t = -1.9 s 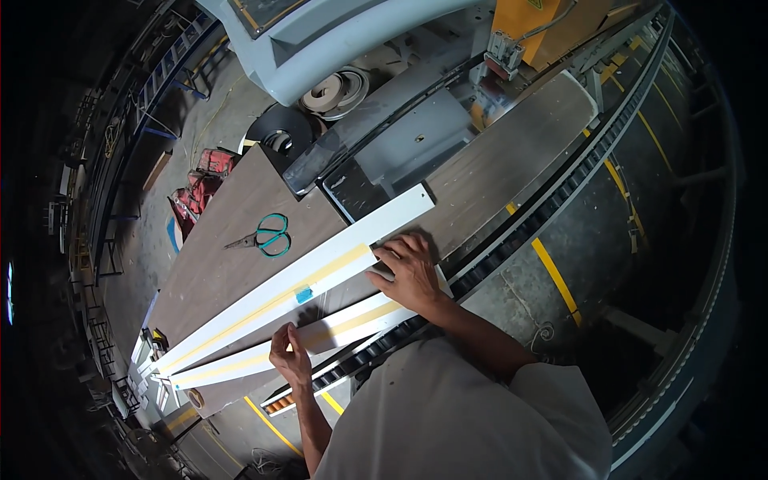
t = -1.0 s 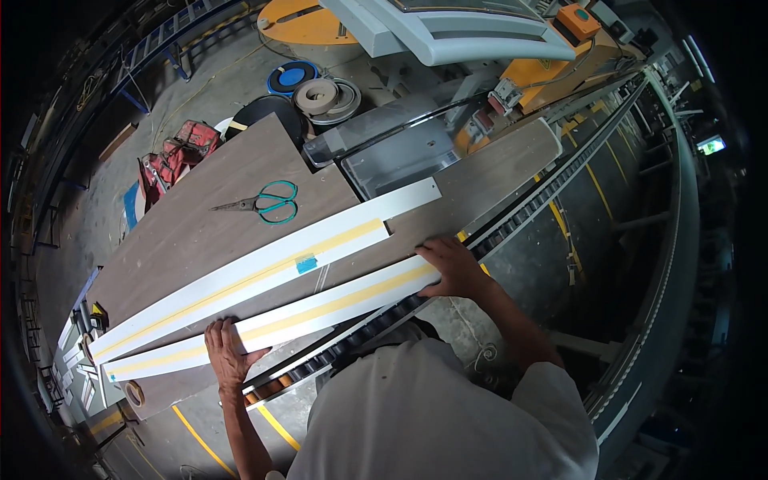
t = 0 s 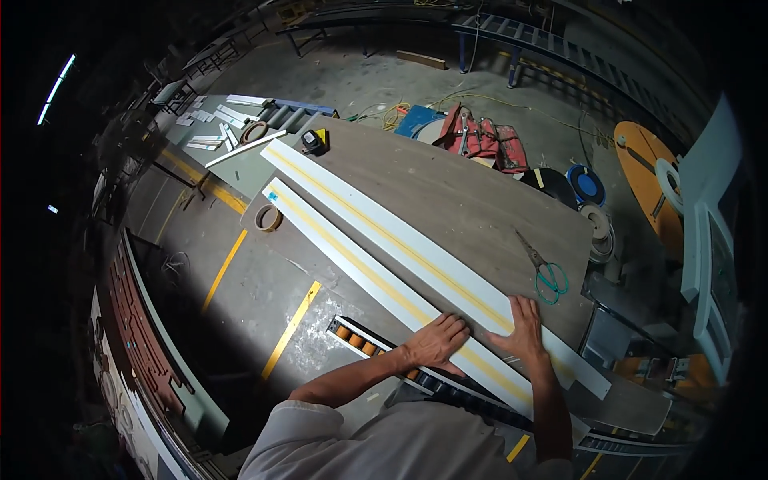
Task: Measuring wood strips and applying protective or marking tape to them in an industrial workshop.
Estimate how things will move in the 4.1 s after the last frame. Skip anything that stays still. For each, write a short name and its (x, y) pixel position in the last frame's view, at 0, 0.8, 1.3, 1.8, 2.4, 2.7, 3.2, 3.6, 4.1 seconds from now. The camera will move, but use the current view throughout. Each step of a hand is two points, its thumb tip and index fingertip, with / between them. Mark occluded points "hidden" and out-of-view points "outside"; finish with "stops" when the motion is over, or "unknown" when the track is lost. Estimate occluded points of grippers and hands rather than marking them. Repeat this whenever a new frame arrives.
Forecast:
white strip with yellow tape and blue end label: (414, 312) (383, 290) (342, 255) (344, 251) (397, 263) stops
joined white strip panel with stepped end: (422, 260) (403, 257) (394, 234) stops
black and yellow tape measure: (314, 142) (314, 142) (323, 144) (317, 133) (252, 279) (304, 270) hidden hidden hidden
gold metal flask: hidden hidden hidden hidden (415, 315) (415, 315) (408, 342) (403, 363) (396, 389)
long piece of yellow masking tape: (419, 260) (401, 258) (393, 234) stops
left hand: (462, 373)/(467, 329) (350, 204)/(330, 189) (324, 161)/(326, 131) (323, 148)/(317, 124) (261, 289)/(248, 267) (312, 282)/(300, 263) (336, 274)/(329, 258) (325, 284)/(318, 273) (384, 389)/(389, 364)
right hand: (493, 332)/(511, 297) (512, 323)/(524, 305) (473, 356)/(485, 350) (451, 343)/(457, 336) (411, 388)/(408, 378) (411, 388)/(417, 381) (446, 419)/(459, 416) (452, 405)/(453, 398) (386, 388)/(408, 379)

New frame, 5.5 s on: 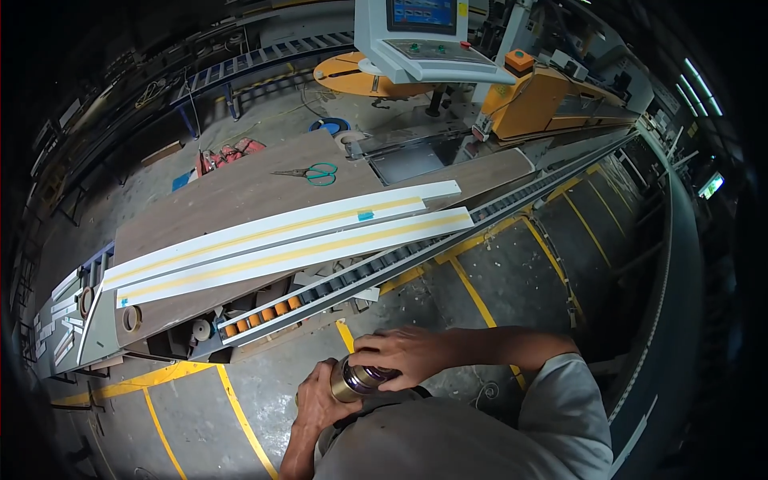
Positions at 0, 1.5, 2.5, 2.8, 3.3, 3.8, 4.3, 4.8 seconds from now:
gold metal flask: (347, 380) (200, 377) (152, 348) (151, 335) (144, 325) (143, 314) (140, 309) (202, 332)
purple and gold flask lid: (370, 372) (422, 304) hidden hidden hidden hidden hidden (417, 293)
left hand: (357, 396)/(333, 364) (167, 400)/(118, 403) unknown
right hand: (382, 386)/(359, 357) (421, 339)/(411, 293) (415, 332)/(409, 290) (415, 332)/(408, 290) (413, 330)/(410, 286) (410, 331)/(404, 288) (410, 331)/(404, 289) (412, 329)/(406, 281)

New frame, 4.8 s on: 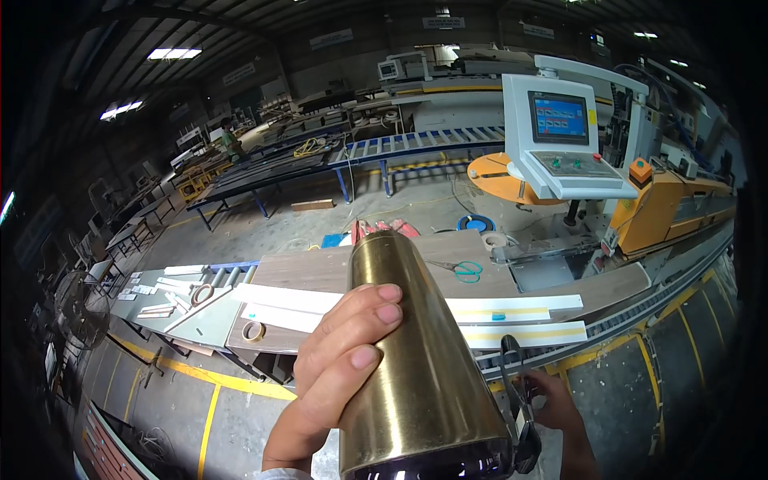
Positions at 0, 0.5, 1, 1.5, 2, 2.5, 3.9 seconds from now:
white strip with yellow tape and blue end label: (312, 323) (312, 323) (312, 323) (312, 323) (312, 323) (312, 323) (483, 276)
gold metal flask: (413, 355) (444, 423) (444, 435) (431, 450) (420, 444) (414, 399) hidden
purple and gold flask lid: (523, 388) (499, 420) (470, 432) (460, 443) (454, 444) hidden hidden
left hand: (394, 365)/(366, 351) (457, 438)/(446, 393) (453, 457)/(449, 420) (447, 470)/(447, 438) (431, 464)/(437, 438) (428, 417)/(425, 399) (380, 452)/(376, 444)
right hand: (509, 416)/(518, 376) (494, 449)/(491, 393) (477, 452)/(456, 422) (457, 465)/(459, 427) (448, 455)/(460, 432) (439, 418)/(450, 408) (499, 358)/(516, 329)

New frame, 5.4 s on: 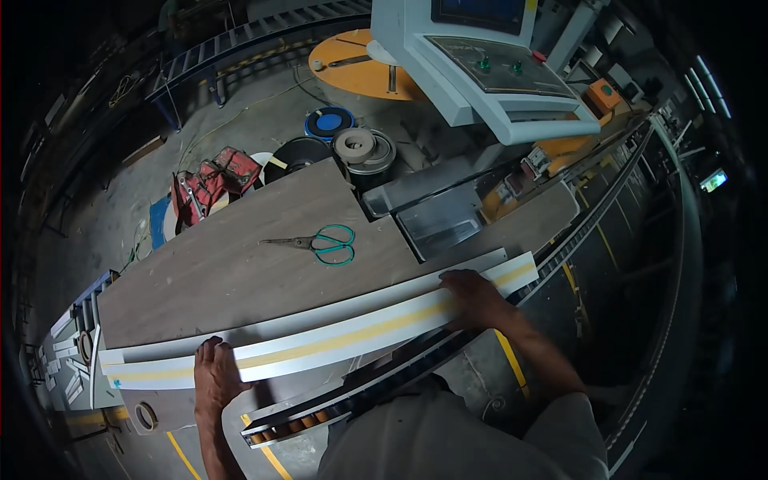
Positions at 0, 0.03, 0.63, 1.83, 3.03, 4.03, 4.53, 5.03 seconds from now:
white strip with yellow tape and blue end label: (342, 338) (342, 335) (324, 337) (320, 295) (403, 221) (368, 230) (432, 206) (453, 197)
teal-handled scissors: (317, 244) (317, 244) (317, 244) (290, 218) (294, 206) stops
left hand: (252, 387)/(230, 352) (250, 380)/(227, 344) (264, 381)/(240, 344) (272, 338)/(247, 304) (339, 283)/(308, 249) (255, 323)/(221, 296) (300, 300)/(264, 270) (353, 270)/(320, 240)
right hand: (454, 329)/(449, 289) (450, 324)/(444, 284) (446, 321)/(440, 284) (304, 232)/(296, 219) (446, 208)/(471, 205) (475, 203)/(489, 195) (488, 201)/(514, 183) (464, 198)/(500, 192)

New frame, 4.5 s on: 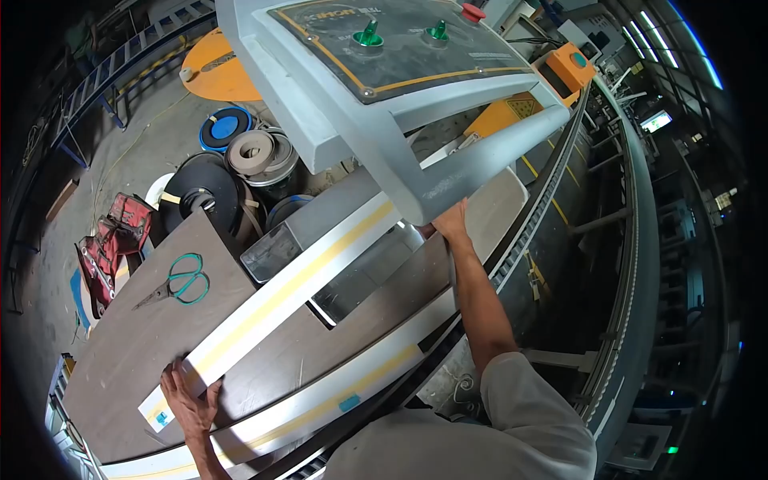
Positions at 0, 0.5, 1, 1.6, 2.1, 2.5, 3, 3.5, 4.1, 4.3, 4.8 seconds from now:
white strip with yellow tape and blue end label: (330, 254) (353, 233) (364, 224) (396, 196) (412, 188) (417, 175) hidden hidden hidden hidden hidden
joined white strip panel with stepped end: (300, 414) (300, 414) (300, 414) (300, 414) (300, 414) (300, 414) (300, 414) (235, 452) (291, 416) (298, 401) (301, 399)
long piece of yellow masking tape: (300, 419) (300, 419) (300, 419) (300, 419) (300, 419) (300, 419) (300, 419) (234, 455) (291, 418) (298, 403) (301, 402)
left hand: (220, 382)/(175, 359) (261, 339)/(213, 320) (235, 364)/(208, 355) (304, 297)/(285, 307) (377, 291)/(361, 295) (580, 437)/(584, 401) (539, 403)/(515, 382) (321, 431)/(270, 423) (289, 429)/(239, 407) (298, 419)/(246, 398) (302, 412)/(248, 394)
right hand: (412, 203)/(443, 174) (379, 214)/(426, 193) (378, 213)/(423, 192) (377, 224)/(411, 202) (353, 252)/(406, 208) (398, 212)/(430, 180) (443, 205)/(459, 190) (419, 321)/(420, 302) (420, 339)/(426, 320) (423, 323)/(426, 306) (426, 313)/(430, 307)

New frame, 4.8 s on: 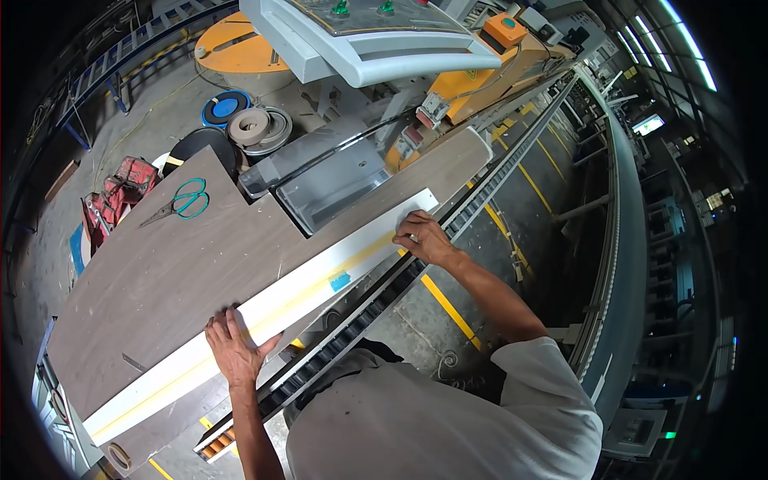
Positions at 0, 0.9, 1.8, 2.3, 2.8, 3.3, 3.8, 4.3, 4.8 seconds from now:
joined white strip panel with stepped end: (276, 310) (273, 306) (265, 324) (269, 311) (201, 338) (206, 349) stops
long piece of yellow masking tape: (276, 313) (273, 312) (264, 325) (251, 332) (168, 413) (228, 332) (195, 394) (127, 394) (127, 393)
left hand: (278, 336)/(228, 310) (278, 336)/(228, 310) (286, 330)/(237, 306) (284, 330)/(235, 305) (275, 324)/(243, 296) (177, 349)/(194, 344) (141, 448)/(156, 437) (112, 424)/(113, 415) (124, 412)/(126, 405)
right hand: (396, 241)/(400, 236) (402, 236)/(399, 230) (407, 225)/(409, 223) (381, 260)/(385, 261) (226, 316)/(235, 314) (281, 251)/(292, 237) (217, 363)/(205, 350) (177, 388)/(179, 381) (132, 397)/(128, 389)

